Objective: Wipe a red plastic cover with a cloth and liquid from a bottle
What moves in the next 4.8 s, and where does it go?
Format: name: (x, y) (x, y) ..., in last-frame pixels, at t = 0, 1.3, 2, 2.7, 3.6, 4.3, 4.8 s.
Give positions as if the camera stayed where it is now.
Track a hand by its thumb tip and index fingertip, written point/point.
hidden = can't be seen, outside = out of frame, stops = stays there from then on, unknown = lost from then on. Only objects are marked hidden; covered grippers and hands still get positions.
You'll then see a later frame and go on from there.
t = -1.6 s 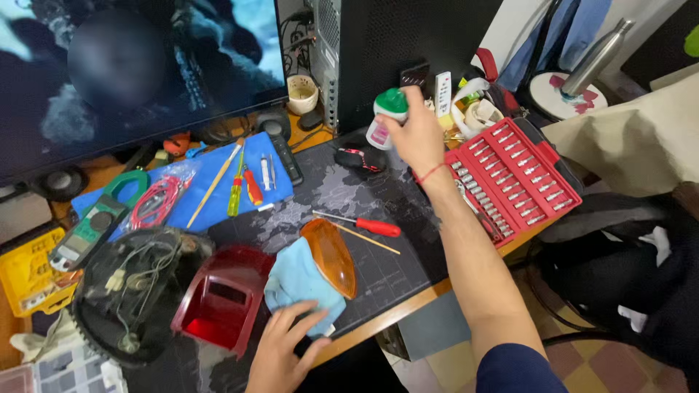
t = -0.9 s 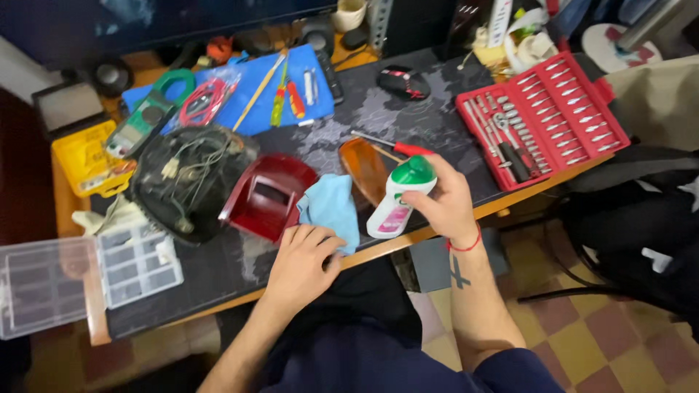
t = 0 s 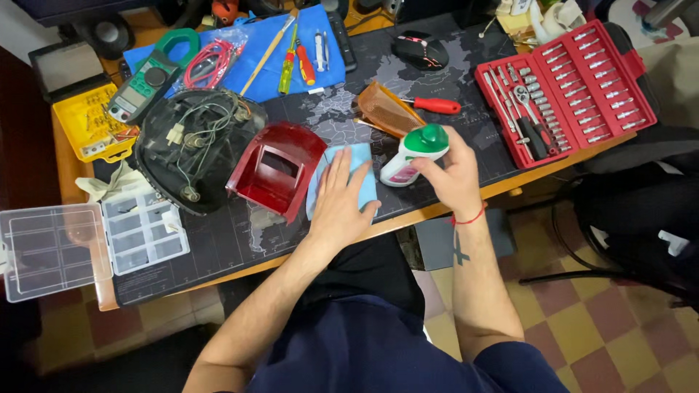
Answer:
white cleaner bottle with green cap: (414, 156) (382, 164) (369, 163) (405, 149) stops
light blue cloth: (344, 180) (356, 203) (356, 203) (354, 182) (354, 188) stops
left hand: (376, 204)/(368, 163) (358, 165)/(368, 137) (346, 166)/(348, 145) (361, 195)/(360, 177) (370, 218)/(360, 189) (367, 224)/(363, 197) (366, 225)/(363, 198)
right hand: (411, 159)/(422, 133) (367, 193)/(373, 142) (358, 185)/(363, 136) (399, 168)/(403, 125) (395, 168)/(382, 133) stops

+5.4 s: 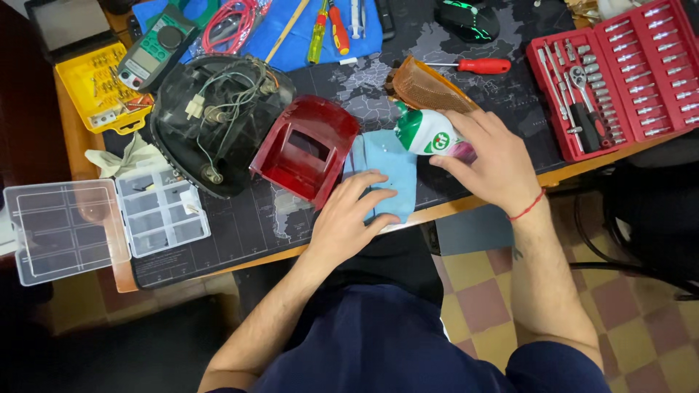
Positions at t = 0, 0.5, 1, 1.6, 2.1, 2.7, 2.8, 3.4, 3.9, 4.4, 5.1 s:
white cleaner bottle with green cap: (437, 136) (478, 117) (479, 112) stops
light blue cloth: (386, 176) (386, 175) (387, 175) (378, 192) (373, 198) (385, 194) (386, 198) (382, 199) (379, 184) (383, 172) (393, 180)
red plastic cover: (306, 150) (306, 150) (306, 150) (306, 150) (306, 150) (306, 150) (306, 150) (306, 150) (306, 150) (307, 144) (319, 164)
left hand: (397, 216)/(396, 193) (391, 209)/(395, 195) (391, 221)/(405, 197) (376, 229)/(391, 220) (368, 222)/(380, 223) (383, 245)/(377, 212) (365, 215)/(359, 196) (362, 192)/(349, 179) (303, 162)/(298, 157) (341, 183)/(327, 162) (275, 193)/(290, 192)
right hand: (432, 159)/(441, 117) (455, 134)/(486, 107) (441, 135)/(487, 98) (399, 173)/(399, 158) (397, 188)/(375, 185) (414, 160)/(408, 152) (417, 160)/(411, 153) (405, 179)/(408, 160) (399, 166)/(417, 138) (355, 222)/(360, 195) (398, 160)/(384, 133)

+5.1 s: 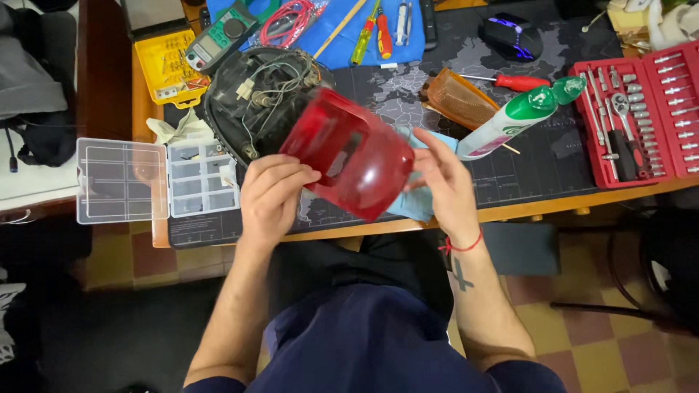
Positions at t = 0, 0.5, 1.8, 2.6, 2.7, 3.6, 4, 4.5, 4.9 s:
white cleaner bottle with green cap: (507, 123) (507, 123) (420, 135) (400, 139) (399, 138) (406, 140) (413, 139) (417, 137) (421, 126)
left hand: (305, 172)/(319, 173) (301, 148)/(318, 149) (348, 199)/(324, 151) (333, 196)/(323, 166) stops
right hand: (424, 158)/(413, 132) (372, 194)/(379, 188) (423, 159)/(416, 111) (420, 149)/(393, 116) (422, 148)/(393, 114) (420, 157)/(397, 124) (428, 155)/(407, 122) (433, 154)/(411, 118) (423, 154)/(414, 111)

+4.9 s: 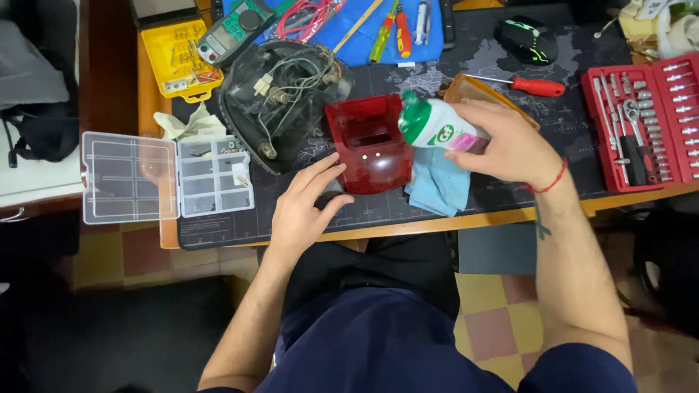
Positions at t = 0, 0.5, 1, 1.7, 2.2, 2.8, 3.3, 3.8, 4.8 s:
white cleaner bottle with green cap: (443, 129) (507, 104) (583, 94) (437, 51) (441, 55) stops
light blue cloth: (439, 177) (439, 177) (439, 177) (439, 177) (439, 177) (452, 163) (409, 151) (399, 150) (399, 147)
left hand: (352, 196)/(344, 166) (353, 195)/(344, 165) (352, 195)/(345, 166) (350, 193)/(344, 165) (350, 194)/(344, 165) (355, 193)/(336, 148) (370, 200)/(347, 136) (366, 201)/(340, 129) (369, 197)/(342, 133)
right hand: (444, 157)/(437, 114) (478, 125)/(504, 97) (551, 107)/(585, 83) (424, 74)/(433, 39) (471, 76)/(486, 41) (475, 154)/(487, 152) (371, 171)/(373, 150) (358, 164)/(359, 154) (367, 167)/(361, 158)

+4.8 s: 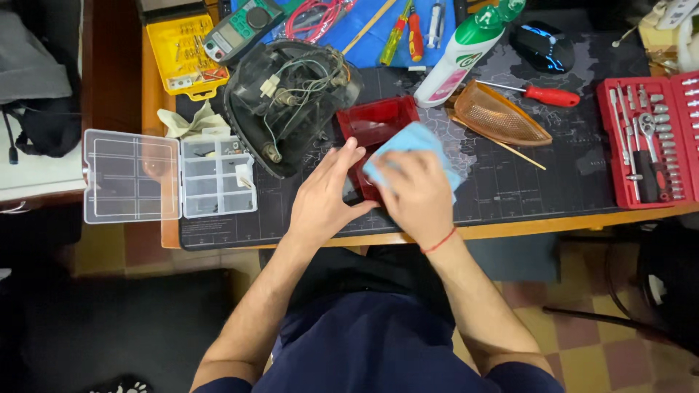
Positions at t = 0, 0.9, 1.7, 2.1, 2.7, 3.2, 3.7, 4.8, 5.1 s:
light blue cloth: (411, 155) (435, 149) (436, 175) (430, 158) (443, 167) (446, 169) (425, 166) (437, 153) (460, 156)
left hand: (377, 203)/(353, 138) (379, 202)/(357, 138) (378, 201)/(357, 138) (378, 202)/(355, 138) (381, 207)/(367, 134) (367, 176)/(374, 163) stops
right hand: (377, 173)/(371, 164) (414, 164)/(408, 153) (407, 201)/(394, 196) (390, 177)/(382, 169) (406, 191)/(401, 170) (411, 199)/(410, 178) (375, 184)/(372, 180) (396, 175)/(389, 171) (433, 180)/(426, 173)

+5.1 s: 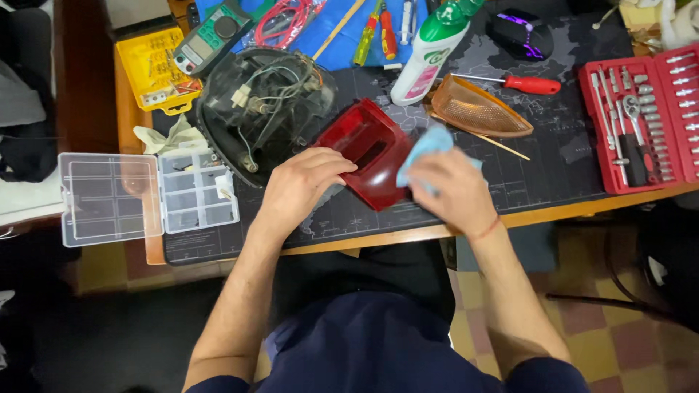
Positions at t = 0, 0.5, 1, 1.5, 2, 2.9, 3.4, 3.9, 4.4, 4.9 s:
light blue cloth: (435, 155) (444, 162) (450, 162) (417, 142) (427, 146) (417, 151) (449, 151) (406, 168) (431, 175) (416, 155)
right hand: (411, 180)/(403, 174) (415, 191)/(410, 187) (417, 194)/(413, 192) (388, 171)/(382, 162) (380, 155)/(377, 147) (388, 178)/(382, 172) (439, 163)/(435, 153) (365, 201)/(357, 198) (400, 211)/(393, 209) (375, 177)/(371, 170)

